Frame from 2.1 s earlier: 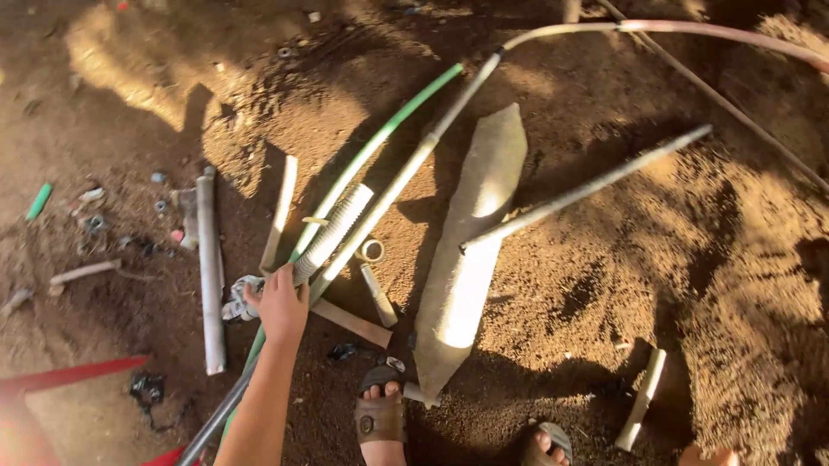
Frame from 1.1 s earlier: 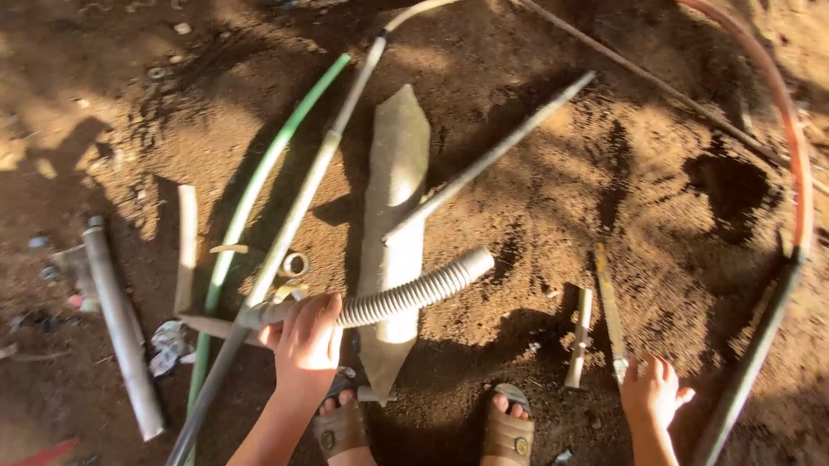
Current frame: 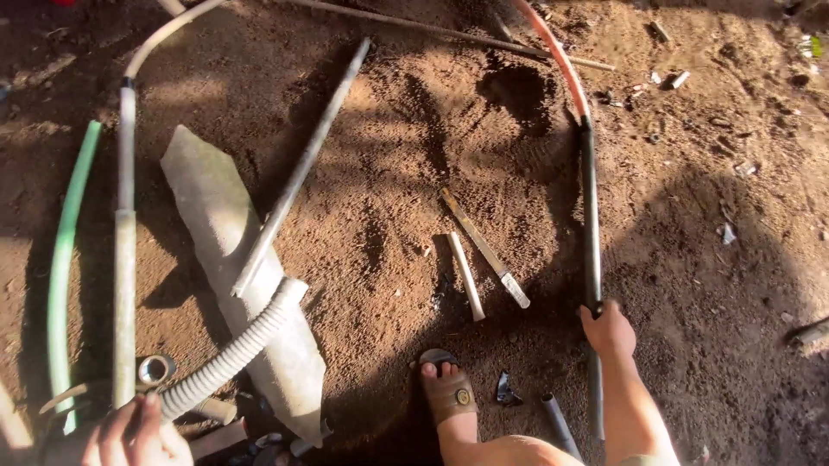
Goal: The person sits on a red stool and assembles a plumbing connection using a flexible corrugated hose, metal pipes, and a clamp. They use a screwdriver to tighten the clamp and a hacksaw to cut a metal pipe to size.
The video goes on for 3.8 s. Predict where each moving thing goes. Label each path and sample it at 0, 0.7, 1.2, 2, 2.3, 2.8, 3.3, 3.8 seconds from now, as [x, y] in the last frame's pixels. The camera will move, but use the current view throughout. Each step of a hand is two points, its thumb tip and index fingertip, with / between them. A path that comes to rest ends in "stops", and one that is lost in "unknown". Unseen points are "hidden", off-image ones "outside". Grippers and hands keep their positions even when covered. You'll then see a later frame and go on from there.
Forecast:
grey corrugated hose with valve: [207, 378] [239, 384] [272, 405] [283, 393] [288, 392] [300, 391] [301, 392] [293, 384]
long grey pipe with orange hose end: [592, 259] [488, 225] [448, 190] [444, 200] [452, 198] [456, 198] [462, 200] [454, 214]
left hand: [153, 399]/[152, 401] [203, 392]/[206, 386] [227, 419]/[224, 409] [234, 403]/[236, 394] [242, 408]/[241, 391] [265, 399]/[268, 384] [267, 410]/[271, 384] [276, 401]/[280, 369]
right hand: [584, 308]/[601, 317] [502, 215]/[502, 224] [470, 171]/[478, 177] [463, 191]/[468, 196] [461, 196]/[464, 198] [457, 202]/[461, 205] [454, 216]/[457, 220] [444, 249]/[446, 249]

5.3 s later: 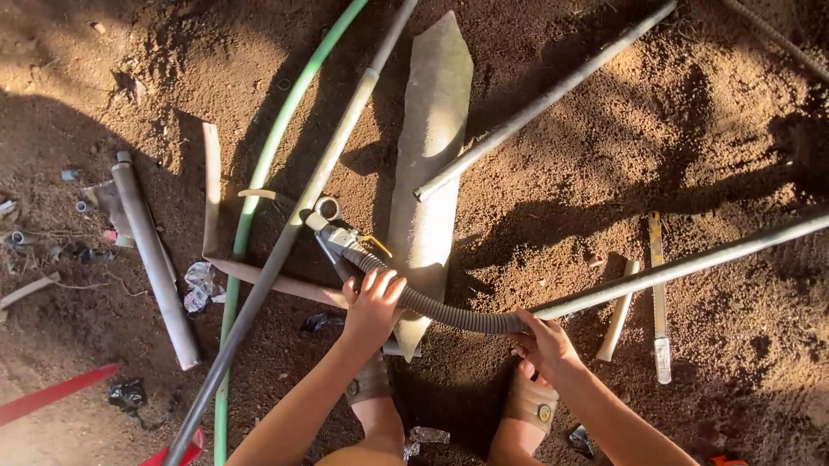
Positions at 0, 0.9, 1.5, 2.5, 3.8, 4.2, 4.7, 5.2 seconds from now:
grey corrugated hose with valve: [408, 298] [422, 301] [430, 292] [423, 297] [410, 292] [406, 292] [410, 291] [426, 280]
long grey pipe with orange hose end: [700, 261] [678, 272] [651, 275] [715, 261] [710, 239] [702, 243] [681, 259] [637, 257]
roll of black tape: [326, 208] [326, 208] [326, 208] [330, 199] [417, 257] [440, 292] [441, 303] [417, 319]
left hand: [399, 310]/[403, 281] [351, 292]/[333, 266] [305, 287]/[276, 264] [347, 215]/[338, 210] [408, 273]/[410, 268] [430, 302]/[435, 300] [435, 311]/[439, 311] [425, 328]/[421, 325]
right hand: [521, 311]/[528, 316] [533, 316]/[529, 316] [539, 312]/[529, 313] [530, 329]/[532, 323] [527, 278]/[523, 282] [514, 278]/[518, 286] [513, 296]/[526, 301] [521, 289]/[521, 295]

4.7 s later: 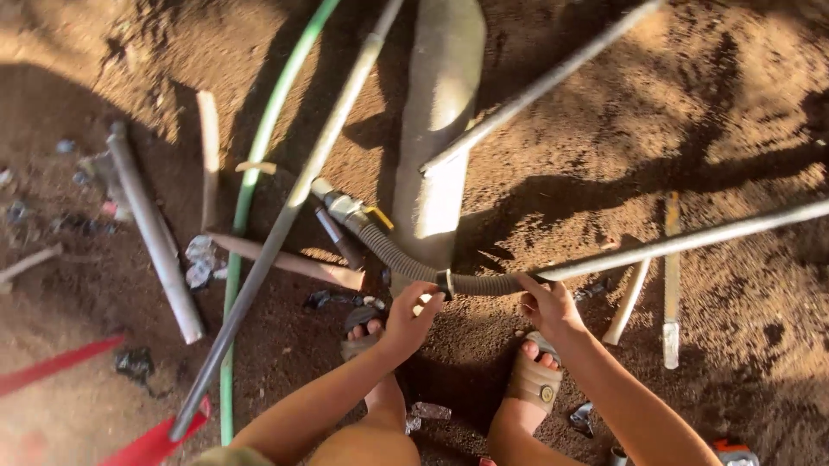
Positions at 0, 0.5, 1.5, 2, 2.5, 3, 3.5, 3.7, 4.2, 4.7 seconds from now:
grey corrugated hose with valve: [412, 269] [428, 258] [426, 265] [416, 241] [434, 248] [425, 261] [411, 263] [411, 263] [422, 265] [396, 277]
long grey pipe with orange hose end: [693, 239] [647, 237] [696, 233] [730, 213] [752, 218] [739, 213] [720, 221] [719, 222] [741, 224] [722, 224]
roll of black tape: [444, 283] [423, 299] [320, 230] [353, 237] [453, 276] [492, 274] [497, 293] [492, 294] [472, 230] [478, 245]
left hand: [438, 291]/[442, 291] [428, 309]/[423, 305] [359, 252]/[324, 228] [394, 267]/[347, 225] [454, 328]/[464, 274] [486, 316]/[503, 277] [485, 306]/[497, 285] [480, 306]/[492, 284] [504, 306]/[471, 224] [466, 281]/[492, 246]
right hand: [517, 275]/[530, 281] [526, 269]/[525, 274] [528, 271]/[526, 286] [546, 237]/[532, 250] [595, 249]/[543, 259] [560, 267]/[523, 266] [527, 273]/[518, 272] [528, 270]/[517, 273] [556, 264]/[521, 261] [524, 274]/[512, 273]

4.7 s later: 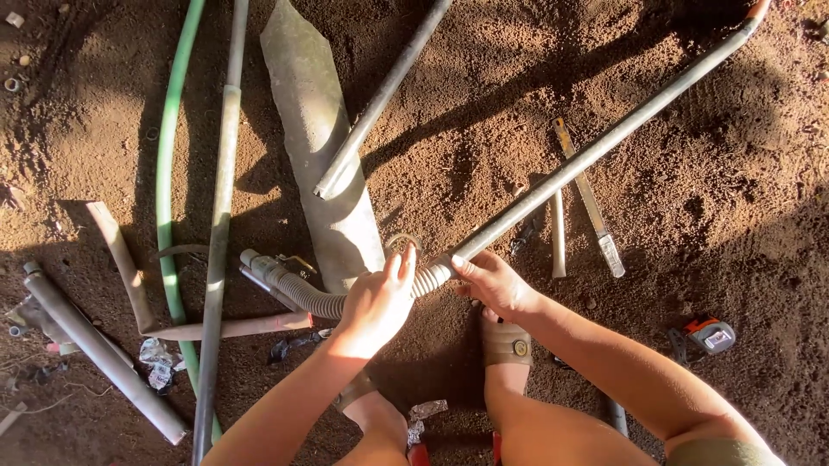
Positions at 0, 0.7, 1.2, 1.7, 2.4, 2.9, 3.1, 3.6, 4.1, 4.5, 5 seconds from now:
grey corrugated hose with valve: [334, 307] [361, 323] [448, 300] [399, 331] [309, 320] [336, 290] [334, 290] [332, 291] [324, 286] stops
long grey pipe with orange hose end: [598, 146] [653, 143] [688, 138] [688, 148] [584, 190] [576, 177] [581, 165] [589, 160] stops
roll of black tape: [402, 247] [420, 237] [421, 258] hidden hidden hidden [325, 257] [317, 261] [382, 257] [406, 266] [411, 271]
left hand: [405, 285]/[414, 243] [419, 276]/[428, 233] [448, 294]/[437, 242] [395, 322]/[392, 310] [313, 296]/[312, 268] [333, 277]/[335, 267] [321, 272]/[329, 272] [331, 299]/[325, 272] [370, 261]/[378, 250] [374, 276]/[409, 256] [352, 276]/[411, 252]
right hand: [450, 258]/[446, 261] [467, 242]/[453, 243] [509, 237]/[489, 249] [522, 235]/[507, 248] [469, 250]/[455, 264] [453, 246]/[441, 255] [453, 244]/[441, 249] [475, 242]/[458, 255] [477, 257]/[480, 275] [470, 263]/[470, 276] [448, 293]/[442, 291]

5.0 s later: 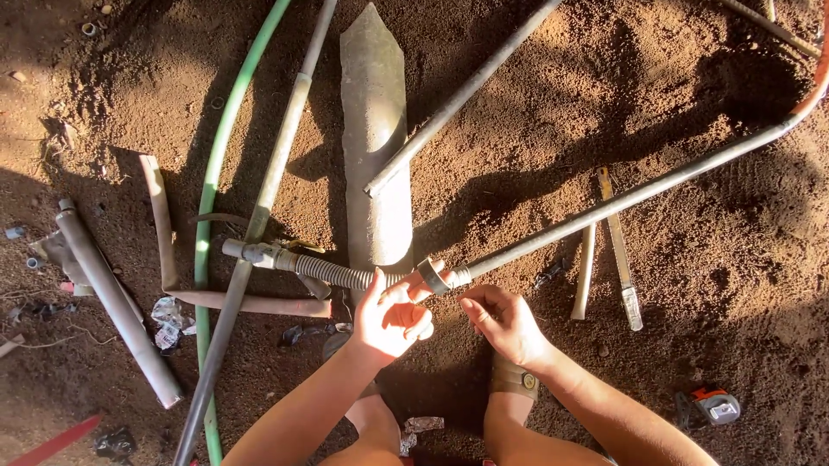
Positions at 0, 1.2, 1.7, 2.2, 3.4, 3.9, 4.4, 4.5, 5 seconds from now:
roll of black tape: [433, 277] [445, 287] [424, 260] [430, 268] [439, 279] [435, 298] [426, 315] [426, 318] [423, 330]
left hand: [376, 271]/[436, 259] [398, 296]/[445, 269] [355, 259]/[426, 245] [363, 263]/[429, 252] [365, 265]/[438, 273] [348, 277]/[438, 284] [363, 291]/[428, 301] [363, 294]/[425, 305] [392, 315]/[417, 332]
right hand: [464, 306]/[458, 302] [463, 302]/[460, 313] [468, 301]/[461, 307] [457, 285]/[450, 299] [460, 296]/[457, 304] [458, 317]/[459, 320] stops

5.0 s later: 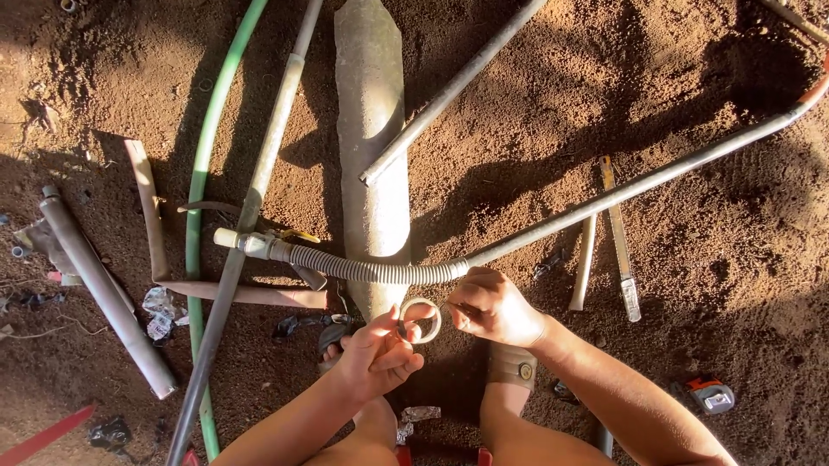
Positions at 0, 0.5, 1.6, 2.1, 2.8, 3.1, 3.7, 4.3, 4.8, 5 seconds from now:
roll of black tape: [418, 321] [415, 334] [422, 388] [445, 393] [429, 335] [421, 337] [432, 323] [439, 329] [433, 340] [440, 346]
left hand: [387, 306]/[412, 323] [392, 308]/[410, 329] [407, 344]/[413, 390] [441, 367]/[456, 407] [431, 328]/[442, 309] [424, 330]/[437, 320] [428, 330]/[437, 316] [437, 343]/[443, 328] [436, 339]/[445, 327] [441, 331]/[447, 313]
right hand: [450, 312]/[457, 307] [450, 307]/[455, 307] [438, 309]/[458, 318] [440, 300]/[445, 307] [474, 265]/[485, 263] [478, 271]/[498, 260] [499, 278]/[507, 282] [461, 305]/[457, 324] [466, 306]/[463, 308] [467, 293]/[467, 294]

